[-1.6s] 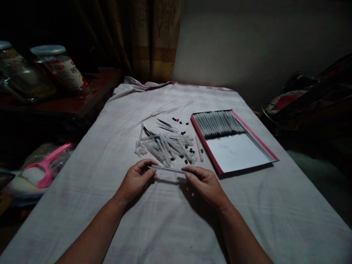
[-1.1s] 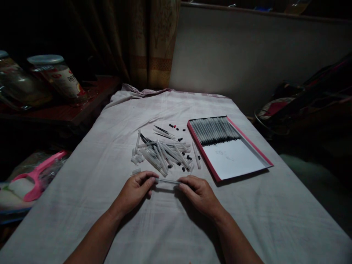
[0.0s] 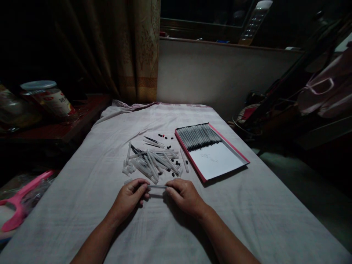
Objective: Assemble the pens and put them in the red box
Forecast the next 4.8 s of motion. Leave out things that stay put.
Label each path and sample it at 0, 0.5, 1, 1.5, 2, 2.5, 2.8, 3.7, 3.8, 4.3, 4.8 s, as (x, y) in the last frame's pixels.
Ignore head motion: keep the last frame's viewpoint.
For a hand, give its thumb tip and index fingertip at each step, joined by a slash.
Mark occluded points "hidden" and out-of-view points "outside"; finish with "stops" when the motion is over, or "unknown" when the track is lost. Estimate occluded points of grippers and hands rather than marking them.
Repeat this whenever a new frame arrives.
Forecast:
translucent pen with black end: (159, 187) (215, 131) (212, 130) hidden hidden hidden hidden hidden hidden hidden hidden
clear pen cap: (148, 186) (210, 126) (209, 127) hidden hidden hidden hidden hidden hidden hidden hidden
left hand: (150, 184)/(148, 184) (142, 177)/(142, 174) (143, 177)/(143, 177) (141, 177)/(142, 176) (142, 181)/(144, 176) (147, 188)/(149, 184) (146, 188)/(147, 183) (145, 186)/(147, 181) stops
right hand: (167, 189)/(163, 192) (220, 133)/(219, 134) (212, 133)/(212, 132) (192, 147)/(188, 147) (179, 173)/(179, 174) (175, 173)/(172, 173) (174, 172)/(175, 173) (178, 171)/(176, 172) (178, 171)/(177, 172) (191, 161)/(190, 162) (192, 161)/(191, 163)

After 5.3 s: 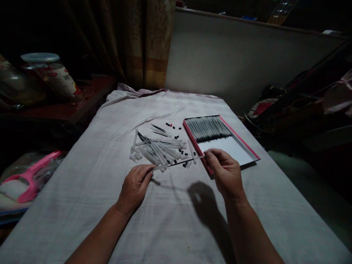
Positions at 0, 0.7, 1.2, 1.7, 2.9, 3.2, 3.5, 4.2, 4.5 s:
translucent pen barrel: (152, 169) (153, 168) (155, 169) (159, 173) (161, 174) stops
small black end plug: hidden (181, 157) (178, 164) (174, 171) (175, 173) stops
left hand: (151, 173)/(155, 167) (151, 172)/(155, 167) (154, 174)/(157, 168) (157, 177)/(160, 171) (158, 178)/(162, 173) stops
right hand: (206, 153)/(204, 155) (180, 160)/(177, 159) (178, 165)/(178, 166) (175, 174)/(173, 171) (177, 175)/(174, 171) (176, 176)/(174, 174) (176, 176)/(174, 173) (177, 176)/(173, 177) (176, 176)/(177, 184)

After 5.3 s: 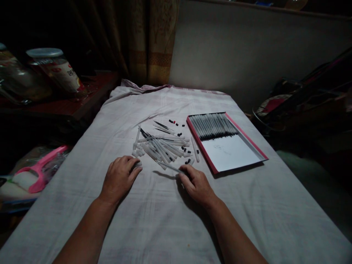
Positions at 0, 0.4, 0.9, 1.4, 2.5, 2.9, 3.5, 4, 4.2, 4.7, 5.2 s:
translucent pen barrel: (172, 168) (172, 170) (164, 173) (165, 176) (231, 120) (228, 119) hidden hidden hidden hidden hidden
clear pen cap: (138, 164) (139, 160) (142, 163) (152, 170) (225, 112) hidden hidden hidden hidden hidden hidden
translucent pen barrel: hidden hidden hidden hidden hidden hidden hidden (153, 137) (151, 139) (145, 157) (130, 155)
left hand: (140, 167)/(138, 162) (140, 161)/(140, 158) (142, 159)/(143, 159) (155, 170)/(155, 170) (146, 159)/(146, 153) (144, 158)/(146, 154) (143, 159)/(146, 155) (144, 159)/(147, 155) (143, 160)/(147, 155) (142, 157)/(146, 154) (132, 152)/(139, 156)
right hand: (181, 174)/(177, 173) (183, 175)/(178, 174) (177, 179)/(172, 178) (173, 180)/(169, 184) (227, 126)/(224, 128) (226, 120)/(226, 122) (195, 133)/(192, 132) (170, 139)/(167, 133) (163, 136)/(163, 136) (163, 160)/(161, 159) (173, 128)/(172, 128)

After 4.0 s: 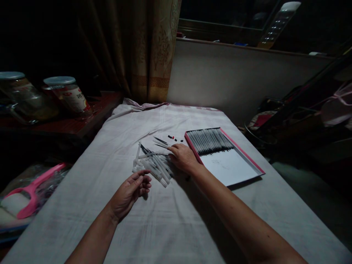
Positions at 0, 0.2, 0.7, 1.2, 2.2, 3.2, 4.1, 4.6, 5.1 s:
translucent pen barrel: (154, 153) (152, 155) (146, 174) (133, 173) (143, 180) (151, 186) (155, 188) stops
thin black ink refill: hidden hidden hidden (164, 146) (168, 164) hidden hidden hidden hidden
small black end plug: hidden hidden hidden hidden hidden (185, 172) (169, 181) (166, 183) (168, 187)
left hand: (146, 177)/(149, 172) (145, 178)/(148, 172) (145, 175)/(147, 171) (135, 170)/(140, 173) (148, 185)/(149, 174) (154, 191)/(157, 183) (156, 192)/(159, 186) (156, 193)/(159, 186) (157, 194)/(161, 189)
right hand: (171, 155)/(168, 149) (164, 152)/(164, 152) (164, 177)/(162, 176) (173, 144)/(172, 144) (183, 154)/(183, 155) (189, 180)/(188, 180) (170, 180)/(168, 178) (168, 186)/(164, 184) (168, 189)/(166, 188)

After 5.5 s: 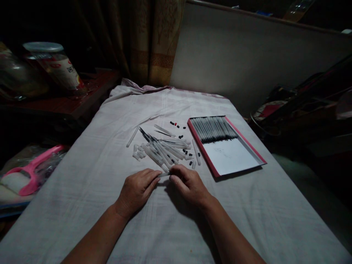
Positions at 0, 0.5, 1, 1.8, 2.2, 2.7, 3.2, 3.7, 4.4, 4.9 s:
translucent pen barrel: (157, 175) (158, 176) (160, 177) (165, 176) (168, 171) (178, 164) (177, 158) (176, 161) (178, 170) (176, 171)
small black end plug: (170, 173) (171, 174) (172, 176) (174, 175) (177, 170) hidden hidden hidden hidden hidden
clear pen cap: hidden hidden hidden hidden hidden hidden (156, 152) (158, 157) (160, 169) (159, 169)
left hand: (158, 180)/(162, 175) (159, 180)/(163, 176) (160, 181)/(164, 177) (165, 180)/(169, 175) (173, 177)/(174, 172) (153, 150)/(155, 148) (161, 155)/(158, 151) (161, 160)/(159, 157) (166, 173)/(164, 170) (166, 173)/(164, 171)
right hand: (172, 176)/(168, 176) (173, 178)/(169, 176) (173, 178)/(172, 183) (175, 177)/(172, 178) (180, 173)/(175, 175) (193, 163)/(190, 164) (190, 167)/(185, 163) (189, 167)/(186, 165) (191, 171)/(186, 170) (189, 172)/(184, 171)

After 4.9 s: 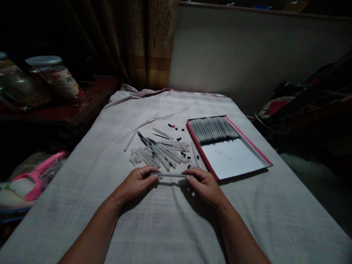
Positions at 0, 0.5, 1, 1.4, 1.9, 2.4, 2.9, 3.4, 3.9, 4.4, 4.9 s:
translucent pen barrel: (173, 175) (169, 177) (178, 158) (199, 129) hidden hidden hidden hidden hidden hidden hidden
clear pen cap: (155, 174) (155, 176) (167, 157) hidden hidden hidden hidden hidden hidden hidden hidden
translucent pen barrel: (195, 155) (195, 155) (195, 155) (195, 155) (195, 155) (192, 154) (162, 173) (129, 152) (130, 152) (134, 161) (138, 164)
thin black ink refill: hidden hidden hidden hidden hidden hidden hidden hidden (154, 134) (165, 147) (169, 151)
left hand: (161, 178)/(161, 175) (162, 179)/(159, 177) (160, 169)/(159, 160) (148, 159)/(151, 154) (148, 159)/(151, 155) (148, 160)/(151, 156) (163, 178)/(168, 171) (131, 157)/(131, 155) (133, 157)/(133, 155) (140, 163)/(139, 157) (143, 165)/(146, 161)
right hand: (186, 177)/(181, 176) (182, 178)/(176, 179) (191, 160)/(186, 160) (203, 129)/(202, 130) (202, 139)/(199, 140) (197, 164)/(196, 161) (178, 175)/(173, 173) (151, 140)/(152, 141) (153, 138)/(155, 138) (171, 140)/(167, 133) (172, 147)/(168, 152)

